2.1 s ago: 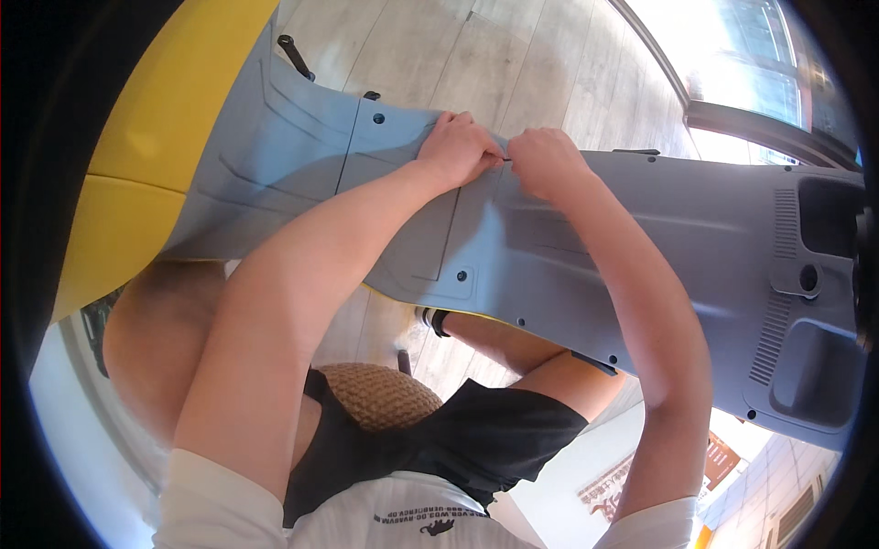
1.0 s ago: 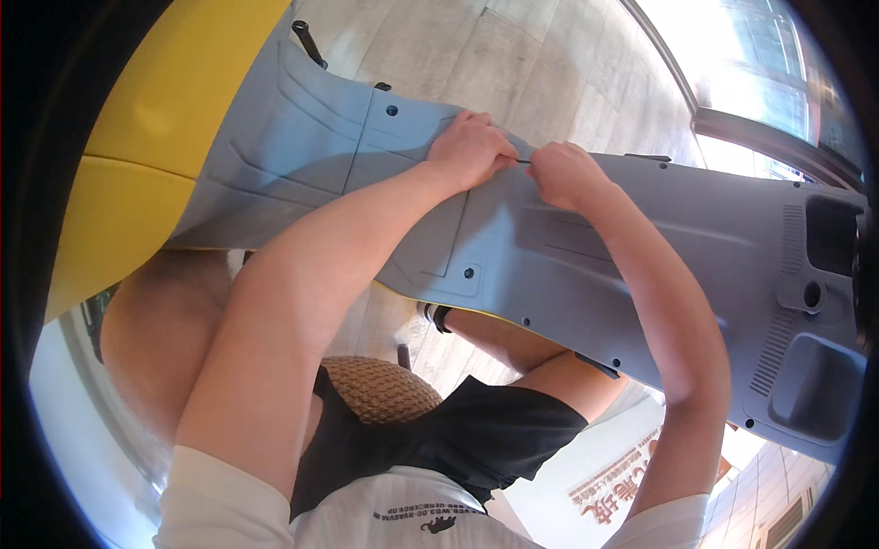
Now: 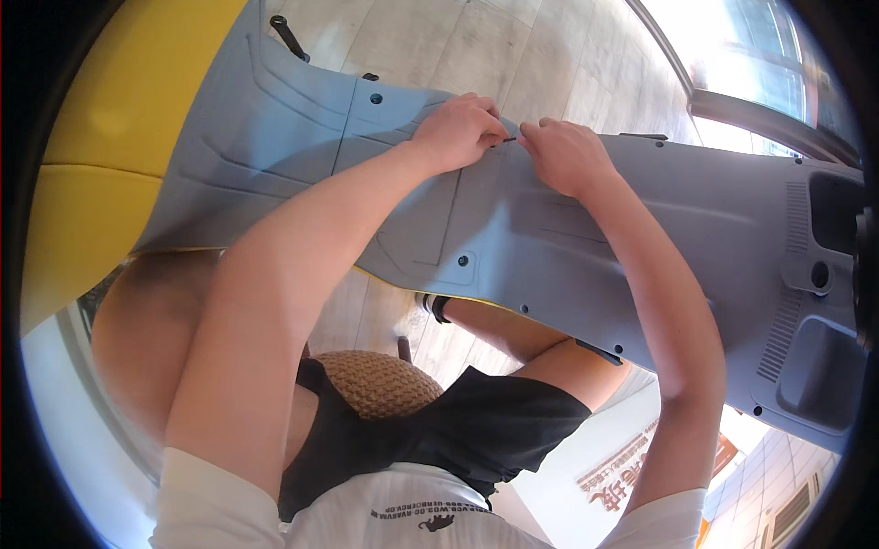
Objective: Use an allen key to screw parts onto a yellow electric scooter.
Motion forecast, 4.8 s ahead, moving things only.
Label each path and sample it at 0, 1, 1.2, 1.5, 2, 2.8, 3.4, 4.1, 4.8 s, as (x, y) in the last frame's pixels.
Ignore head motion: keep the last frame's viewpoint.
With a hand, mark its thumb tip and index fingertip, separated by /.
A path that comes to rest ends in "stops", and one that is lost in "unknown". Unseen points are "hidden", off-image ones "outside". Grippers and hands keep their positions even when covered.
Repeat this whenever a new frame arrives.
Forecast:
right hand: (521, 143)/(539, 146) (516, 140)/(515, 141) (519, 139)/(518, 137) (512, 137)/(518, 156) (525, 133)/(540, 142) (516, 144)/(525, 144) (502, 138)/(516, 144) (523, 132)/(535, 138) (512, 142)/(520, 145)

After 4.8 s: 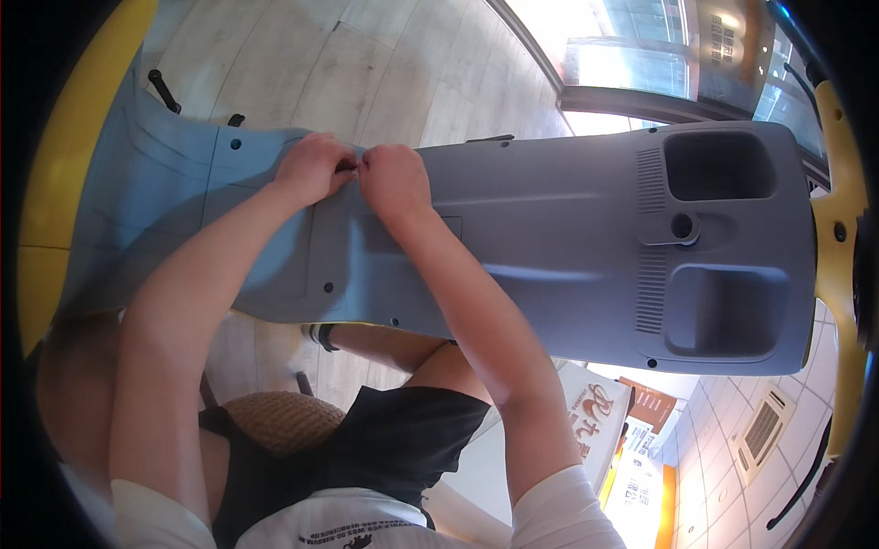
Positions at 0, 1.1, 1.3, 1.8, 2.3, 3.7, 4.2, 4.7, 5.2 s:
black allen key: (352, 167) (352, 168) (353, 165) (364, 164) (364, 163) (353, 164) (370, 163) (363, 164) (347, 167)
right hand: (361, 166)/(370, 167) (374, 171)/(364, 167) (370, 175)/(365, 167) (371, 169)/(378, 176) (365, 164)/(373, 181) (356, 162)/(373, 159) (373, 169)/(380, 171) (361, 163)/(368, 178) (354, 173)/(359, 182)

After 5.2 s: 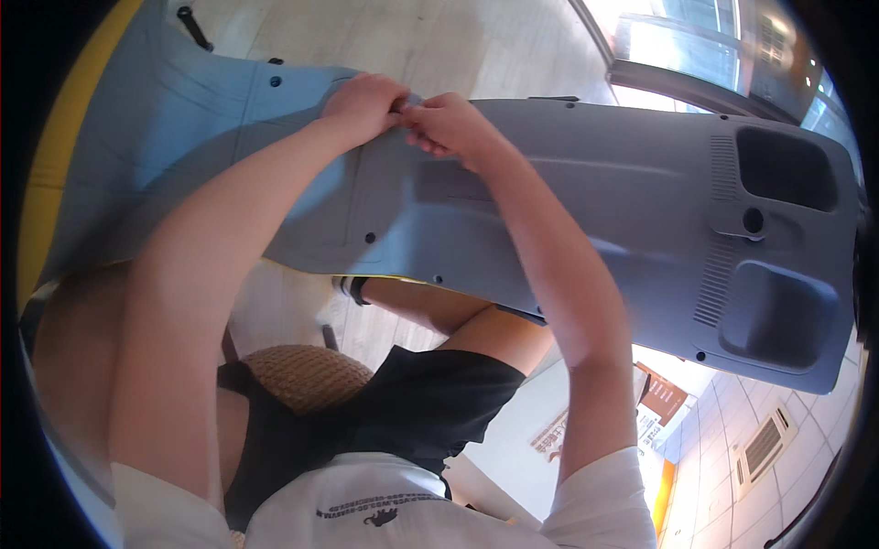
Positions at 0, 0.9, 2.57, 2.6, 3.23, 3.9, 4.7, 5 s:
black allen key: (398, 113) hidden (418, 108) (420, 108) (388, 297) (362, 288) (361, 293) (364, 298)
left hand: (399, 117)/(397, 103) (408, 121)/(398, 112) (407, 121)/(406, 109) (409, 120)/(408, 108) (374, 78)/(354, 72) (376, 88)/(349, 61) (374, 69)/(318, 70) (377, 69)/(326, 74)
right hand: (407, 118)/(411, 128) (424, 116)/(416, 117) (441, 108)/(426, 100) (449, 106)/(434, 97) (386, 282)/(382, 269) (348, 250)/(322, 277) (350, 251)/(320, 276) (356, 255)/(329, 278)

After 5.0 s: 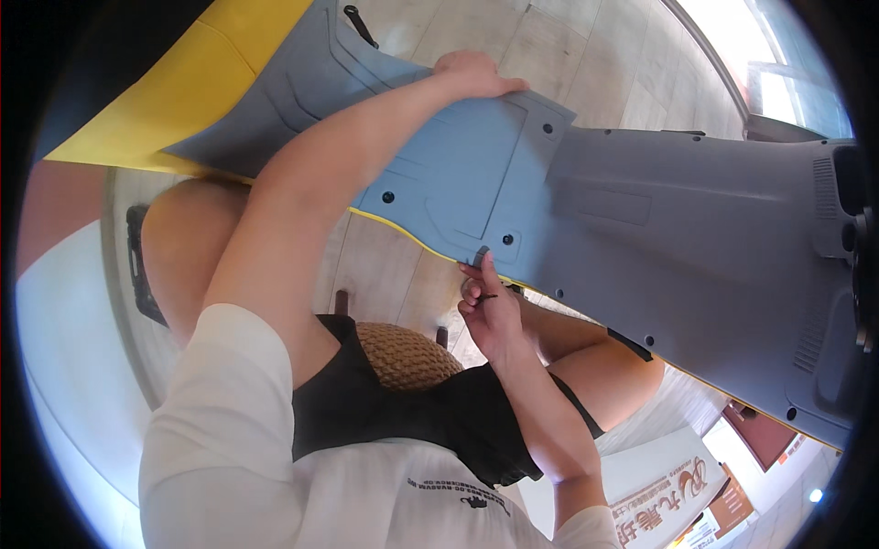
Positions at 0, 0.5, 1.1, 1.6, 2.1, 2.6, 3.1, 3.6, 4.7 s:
black allen key: (486, 296) (488, 292) (494, 292) (500, 293) (510, 288) (456, 77) (447, 84) (435, 76) (412, 99)
left hand: (528, 90)/(482, 89) (530, 93)/(487, 85) (543, 100)/(486, 87) (533, 94)/(492, 81) (506, 155)/(504, 111) (441, 113)/(412, 64) (437, 109)/(417, 62) (419, 66)/(423, 68) (445, 63)/(431, 74)
right hand: (489, 253)/(459, 269) (499, 250)/(479, 263) (502, 250)/(484, 267) (503, 249)/(486, 266) (527, 248)/(502, 266) (476, 84)/(480, 90) (460, 86)/(469, 80) (456, 72)/(449, 74) (455, 84)/(453, 77)

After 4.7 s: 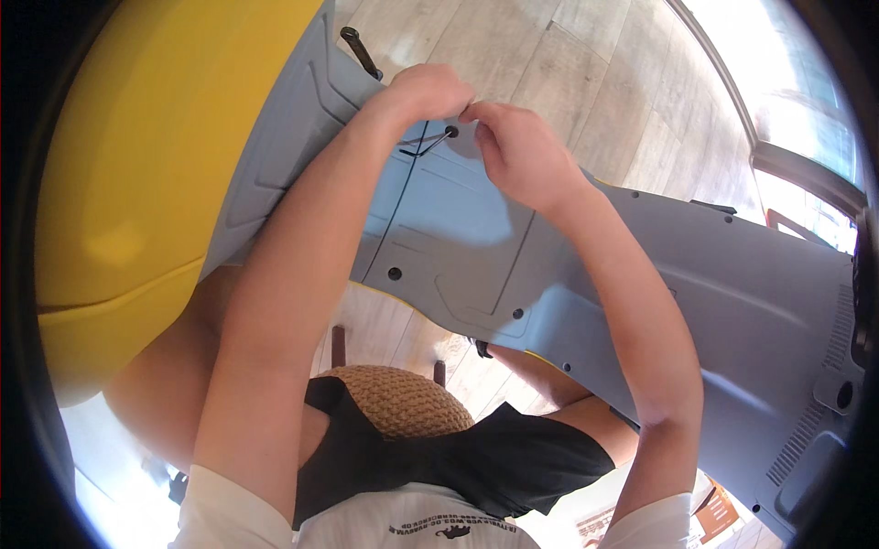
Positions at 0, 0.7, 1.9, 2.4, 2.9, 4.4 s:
black allen key: (423, 151) (432, 162) (474, 125) (473, 124) (460, 125) (492, 122)
left hand: (460, 98)/(442, 108) (456, 100)/(443, 103) (446, 103)/(442, 104) (456, 98)/(447, 104) (460, 110)/(443, 104) (474, 99)/(457, 95)
right hand: (475, 137)/(472, 124) (441, 182)/(448, 177) (489, 116)/(489, 100) (488, 114)/(485, 101) (482, 130)/(460, 115) (502, 122)/(498, 122)

